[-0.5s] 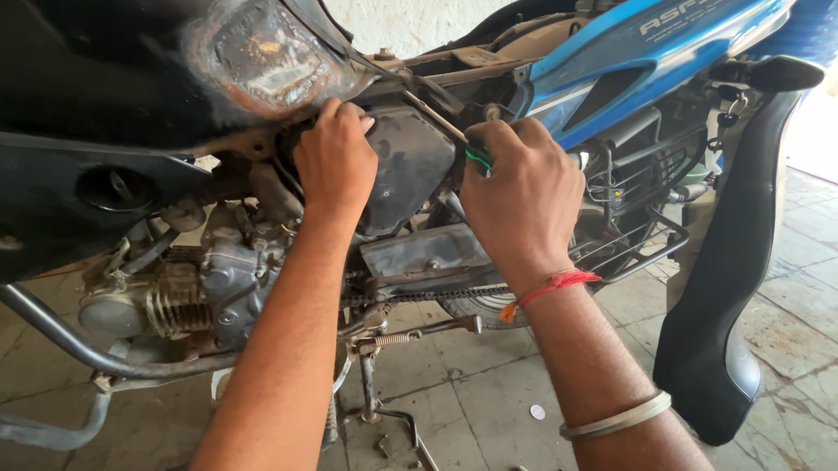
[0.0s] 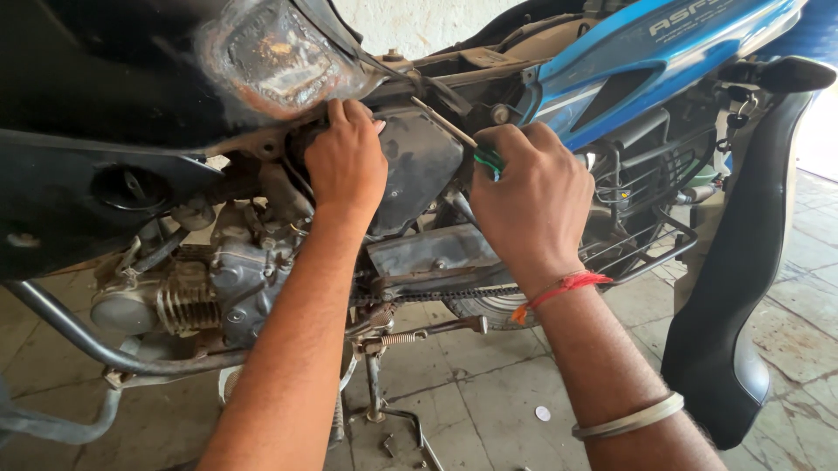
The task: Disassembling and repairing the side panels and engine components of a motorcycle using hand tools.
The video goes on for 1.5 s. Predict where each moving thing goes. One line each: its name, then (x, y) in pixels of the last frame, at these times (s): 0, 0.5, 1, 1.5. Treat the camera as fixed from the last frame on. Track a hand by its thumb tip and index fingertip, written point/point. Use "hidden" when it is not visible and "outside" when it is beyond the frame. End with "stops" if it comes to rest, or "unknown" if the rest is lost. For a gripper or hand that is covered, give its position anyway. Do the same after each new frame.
green-handled screwdriver: (473, 144) (476, 146) (480, 150) (498, 141)
left hand: (380, 120)/(362, 122) (369, 123)/(358, 104) (373, 112)/(356, 128) (412, 134)/(419, 159)
right hand: (483, 155)/(482, 143) (487, 158)/(486, 145) (489, 162)/(491, 145) (467, 153)/(466, 161)

